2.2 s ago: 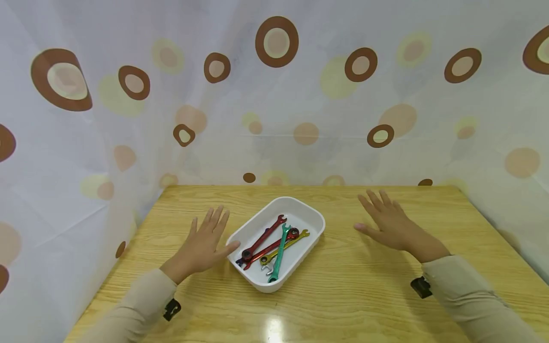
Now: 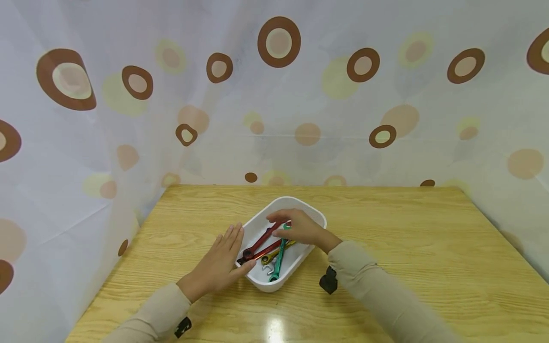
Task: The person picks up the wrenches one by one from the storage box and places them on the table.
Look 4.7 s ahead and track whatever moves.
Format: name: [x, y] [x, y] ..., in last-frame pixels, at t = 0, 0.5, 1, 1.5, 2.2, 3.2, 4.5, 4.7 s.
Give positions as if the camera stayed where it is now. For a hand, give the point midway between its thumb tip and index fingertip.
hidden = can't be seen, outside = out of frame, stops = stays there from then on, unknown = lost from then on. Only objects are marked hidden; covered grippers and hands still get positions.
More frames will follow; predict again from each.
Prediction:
red combination wrench: [266, 236] [266, 236] [266, 238] [268, 239] [271, 239] [276, 234] [273, 204] [283, 200]
right hand: [276, 224] [269, 232] [270, 238] [270, 242] [272, 244] [276, 235] [275, 201] [283, 193]

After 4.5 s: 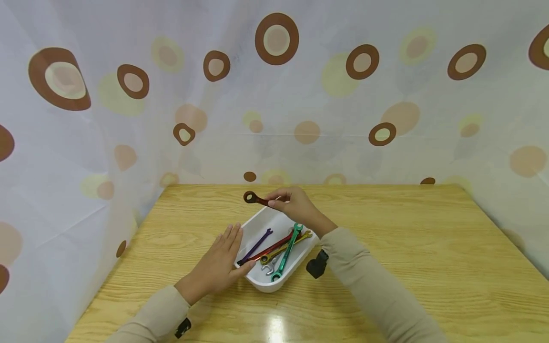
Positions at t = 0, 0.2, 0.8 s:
red combination wrench: [272, 204] [282, 200] [322, 210]
right hand: [273, 200] [282, 193] [323, 195]

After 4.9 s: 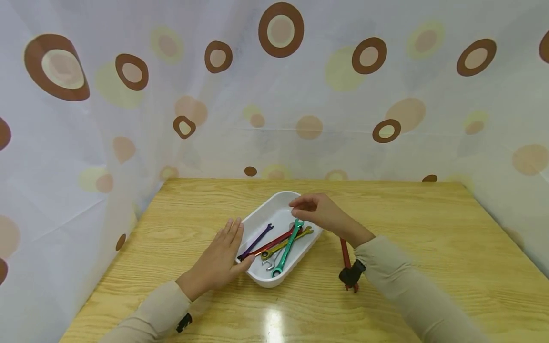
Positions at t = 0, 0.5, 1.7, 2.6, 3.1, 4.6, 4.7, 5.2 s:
small purple wrench: [257, 241] [257, 241] [255, 248] [258, 248] [258, 245] [310, 210] [320, 210] [360, 229]
right hand: [297, 208] [267, 224] [261, 243] [264, 243] [264, 242] [310, 204] [320, 203] [358, 219]

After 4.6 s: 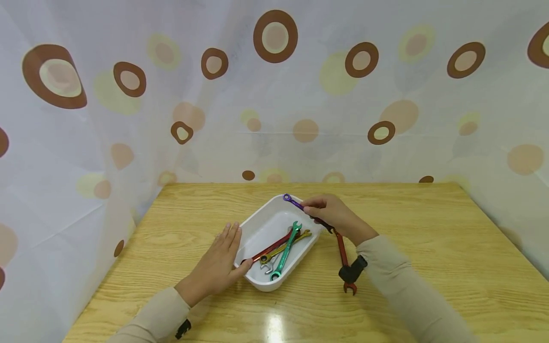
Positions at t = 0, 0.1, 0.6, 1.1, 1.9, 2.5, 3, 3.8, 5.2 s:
small purple wrench: [308, 212] [317, 211] [357, 229] [363, 249] [363, 254] stops
right hand: [308, 206] [317, 205] [356, 219] [363, 239] [365, 245] [365, 246] [365, 245] [318, 213] [267, 238]

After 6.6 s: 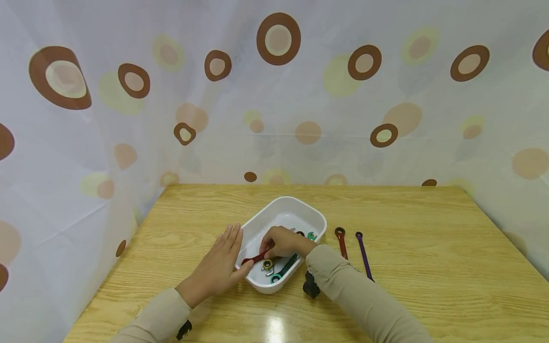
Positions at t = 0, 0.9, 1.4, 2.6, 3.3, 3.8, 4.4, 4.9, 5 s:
red combination wrench: [272, 251] [273, 246] [277, 239] [288, 215] [323, 215] [368, 235] [384, 256] stops
right hand: [270, 252] [272, 246] [273, 238] [290, 203] [327, 200] [367, 217] [382, 239] stops

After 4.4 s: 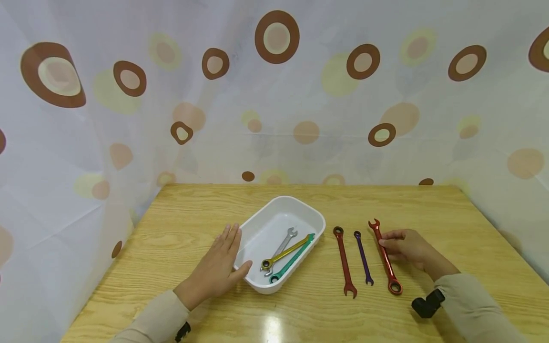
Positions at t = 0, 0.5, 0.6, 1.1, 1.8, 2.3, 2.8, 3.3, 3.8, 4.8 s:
right hand: [380, 239] [382, 241] [383, 242] [384, 244] [385, 245] [384, 242] [359, 216] [326, 219] [318, 224] unknown

